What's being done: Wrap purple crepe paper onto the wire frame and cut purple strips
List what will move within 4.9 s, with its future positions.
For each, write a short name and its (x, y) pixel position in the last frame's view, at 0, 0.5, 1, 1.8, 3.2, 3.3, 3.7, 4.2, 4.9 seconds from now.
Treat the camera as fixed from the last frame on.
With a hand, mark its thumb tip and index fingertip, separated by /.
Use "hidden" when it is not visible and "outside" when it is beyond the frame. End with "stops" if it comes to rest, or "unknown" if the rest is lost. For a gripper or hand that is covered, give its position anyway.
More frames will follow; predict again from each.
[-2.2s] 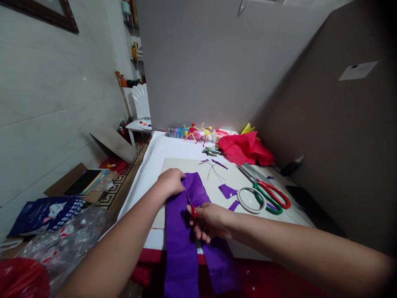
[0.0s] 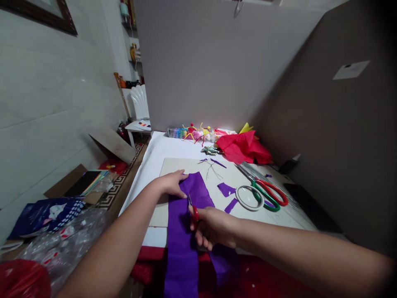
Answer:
small red-handled scissors: (194, 211) (191, 208) (191, 208) (191, 204) (190, 200) (190, 199) (190, 199) (189, 196) (188, 193)
long folded purple crepe paper: (218, 255) (217, 251) (217, 247) (216, 241) (215, 237) (214, 237) (215, 238) (213, 233) (212, 232)
right hand: (191, 206)/(192, 228) (188, 204)/(189, 221) (187, 204)/(189, 221) (188, 201)/(191, 217) (185, 197)/(186, 214) (186, 197)/(186, 213) (187, 197)/(188, 212) (184, 194)/(184, 209) (183, 197)/(182, 205)

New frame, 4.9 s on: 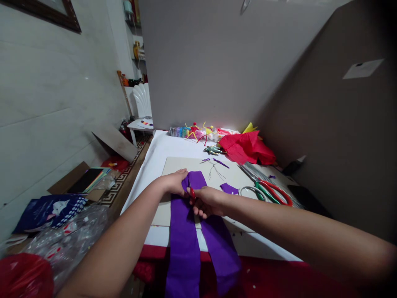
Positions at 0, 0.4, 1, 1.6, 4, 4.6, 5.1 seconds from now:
right hand: (186, 197)/(185, 204) (187, 197)/(186, 203) (185, 191)/(183, 196) (188, 196)/(186, 203) (186, 192)/(184, 196) (184, 188)/(182, 193) unknown

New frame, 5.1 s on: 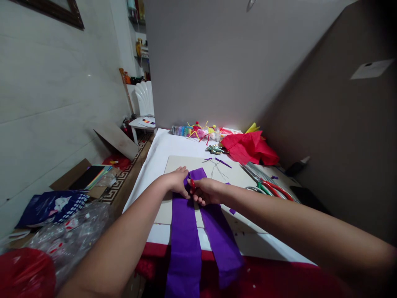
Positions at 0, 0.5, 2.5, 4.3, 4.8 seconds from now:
small red-handled scissors: (193, 184) (193, 184) (321, 152) (317, 184) (317, 184)
purple crepe paper strip: (185, 238) (185, 238) (221, 199) (221, 206) (220, 209)
long folded purple crepe paper: (216, 228) (216, 228) (280, 196) (332, 175) (332, 175)
left hand: (188, 200)/(189, 172) (188, 199)/(189, 171) (221, 188)/(218, 179) (208, 180)/(209, 181) (208, 181)/(209, 180)

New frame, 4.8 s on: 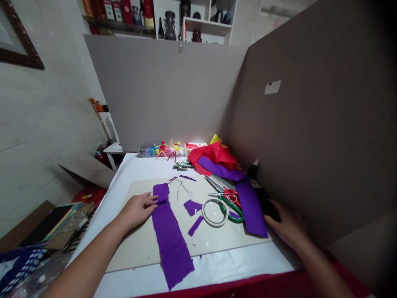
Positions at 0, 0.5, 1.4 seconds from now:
left hand: (156, 205)/(160, 204) (155, 206)/(161, 204) (158, 204)/(163, 193)

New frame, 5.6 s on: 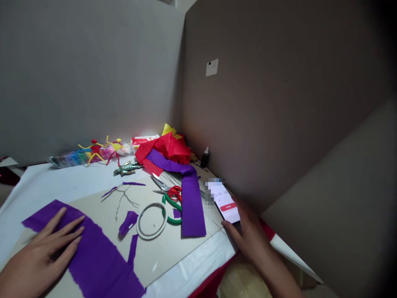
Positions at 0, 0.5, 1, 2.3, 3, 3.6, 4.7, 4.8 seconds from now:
purple crepe paper strip: hidden (84, 268) (76, 270) (81, 285) (105, 274) (104, 272) (103, 277) (103, 276)
wide purple paper scrap: (128, 223) (128, 223) (128, 223) (128, 223) (119, 245) (112, 271) (170, 221) (170, 221)
narrow purple paper scrap: (132, 251) (132, 251) (132, 251) (132, 251) (132, 251) (119, 273) hidden hidden
right hand: (229, 218)/(232, 198) outside outside outside (122, 258)/(111, 256) (121, 270)/(103, 276) (173, 229)/(158, 223) (162, 249)/(147, 241)

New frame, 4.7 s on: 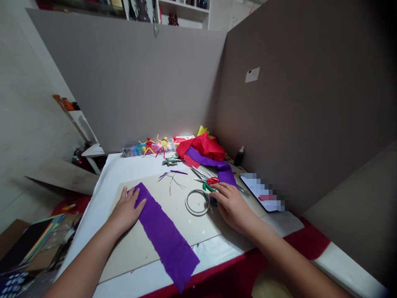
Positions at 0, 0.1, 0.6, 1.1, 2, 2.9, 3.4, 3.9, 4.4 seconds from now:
purple crepe paper strip: (163, 233) (163, 232) (161, 225) (155, 213) stops
left hand: (144, 199)/(138, 189) (144, 199)/(138, 189) (139, 198)/(131, 190) (132, 196)/(121, 191) (131, 199)/(125, 192) stops
right hand: (220, 203)/(208, 198) (214, 214)/(202, 207) (211, 277)/(196, 250) outside/(184, 276) outside/(177, 274) (190, 297)/(180, 276) outside/(173, 289) outside outside

